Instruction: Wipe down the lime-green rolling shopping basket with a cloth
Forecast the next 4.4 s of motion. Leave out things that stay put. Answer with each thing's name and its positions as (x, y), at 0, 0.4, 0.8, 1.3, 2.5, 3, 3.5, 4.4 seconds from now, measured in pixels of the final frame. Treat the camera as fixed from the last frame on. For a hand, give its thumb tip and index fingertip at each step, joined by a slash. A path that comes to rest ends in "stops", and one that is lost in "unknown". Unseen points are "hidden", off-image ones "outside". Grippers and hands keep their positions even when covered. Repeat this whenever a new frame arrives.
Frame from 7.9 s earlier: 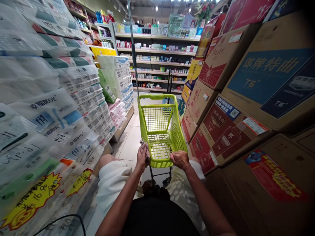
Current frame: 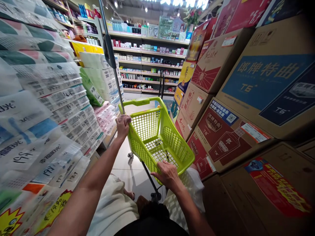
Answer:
pinkish-grey cloth: (126, 120) (131, 124) (141, 136) (162, 163) (140, 134) (128, 129) (135, 137) (156, 161)
left hand: (130, 122)/(130, 121) (134, 127)/(134, 124) (144, 141)/(146, 138) (163, 167)/(165, 160) (142, 135)/(143, 132) (129, 132)/(130, 129) (135, 136)/(138, 133) (157, 160)/(160, 158)
right hand: (151, 173)/(157, 170) (163, 165)/(160, 165) (180, 161)/(170, 157) (191, 160)/(178, 157) (175, 148)/(162, 151) (170, 147)/(159, 151) (169, 147)/(158, 151) (186, 149)/(171, 151)

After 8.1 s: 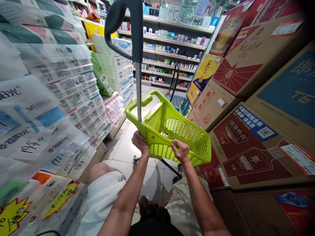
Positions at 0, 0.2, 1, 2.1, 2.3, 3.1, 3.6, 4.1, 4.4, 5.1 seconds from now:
lime-green rolling shopping basket: (168, 132) (171, 134) (175, 138) (177, 142) (176, 141) (176, 141) (175, 139) (173, 140) (175, 143) (175, 147)
pinkish-grey cloth: hidden hidden (133, 124) (139, 141) (134, 132) (132, 142) (130, 149) (143, 142) (150, 159) (146, 141)
right hand: (172, 145)/(171, 143) (174, 145)/(174, 144) (172, 148)/(173, 143) (176, 153)/(174, 144) (166, 152)/(164, 146) (172, 151)/(172, 149) (169, 159)/(166, 146) (178, 160)/(176, 146) (168, 166)/(162, 155) (177, 171)/(169, 162)

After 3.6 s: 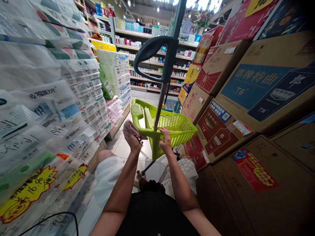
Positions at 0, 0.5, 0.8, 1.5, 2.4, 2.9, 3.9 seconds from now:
pinkish-grey cloth: (131, 130) (140, 125) (145, 135) (143, 124) (138, 128) (137, 127) (143, 134)
left hand: (131, 128)/(134, 125) (141, 123)/(141, 122) (145, 131)/(145, 129) (145, 122)/(144, 121) (139, 126)/(138, 124) (139, 126)/(138, 125) (141, 130)/(142, 126)
right hand: (160, 141)/(158, 131) (167, 140)/(165, 129) (158, 140)/(154, 132) (164, 141)/(159, 136) (168, 146)/(163, 141) (169, 148)/(164, 143) (173, 149)/(169, 145)

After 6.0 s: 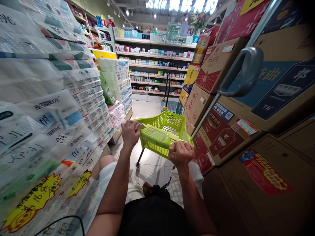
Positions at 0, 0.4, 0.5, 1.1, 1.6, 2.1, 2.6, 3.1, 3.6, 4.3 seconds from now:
pinkish-grey cloth: (133, 128) (137, 132) (141, 130) (136, 136) (145, 133) (134, 138) (138, 137) (136, 138) (135, 139) (141, 146)
left hand: (140, 125)/(140, 124) (146, 125)/(145, 127) (149, 126)/(148, 129) (145, 127)/(144, 130) (151, 130)/(150, 132) (132, 136)/(131, 132) (138, 136)/(134, 132) unknown
right hand: (173, 144)/(173, 147) (178, 142)/(178, 145) (181, 141)/(181, 145) (187, 141)/(186, 145) (192, 142)/(190, 146) (186, 141)/(184, 144) (184, 141)/(183, 144) (185, 141)/(184, 144) (187, 140)/(185, 143) (167, 142)/(164, 135)

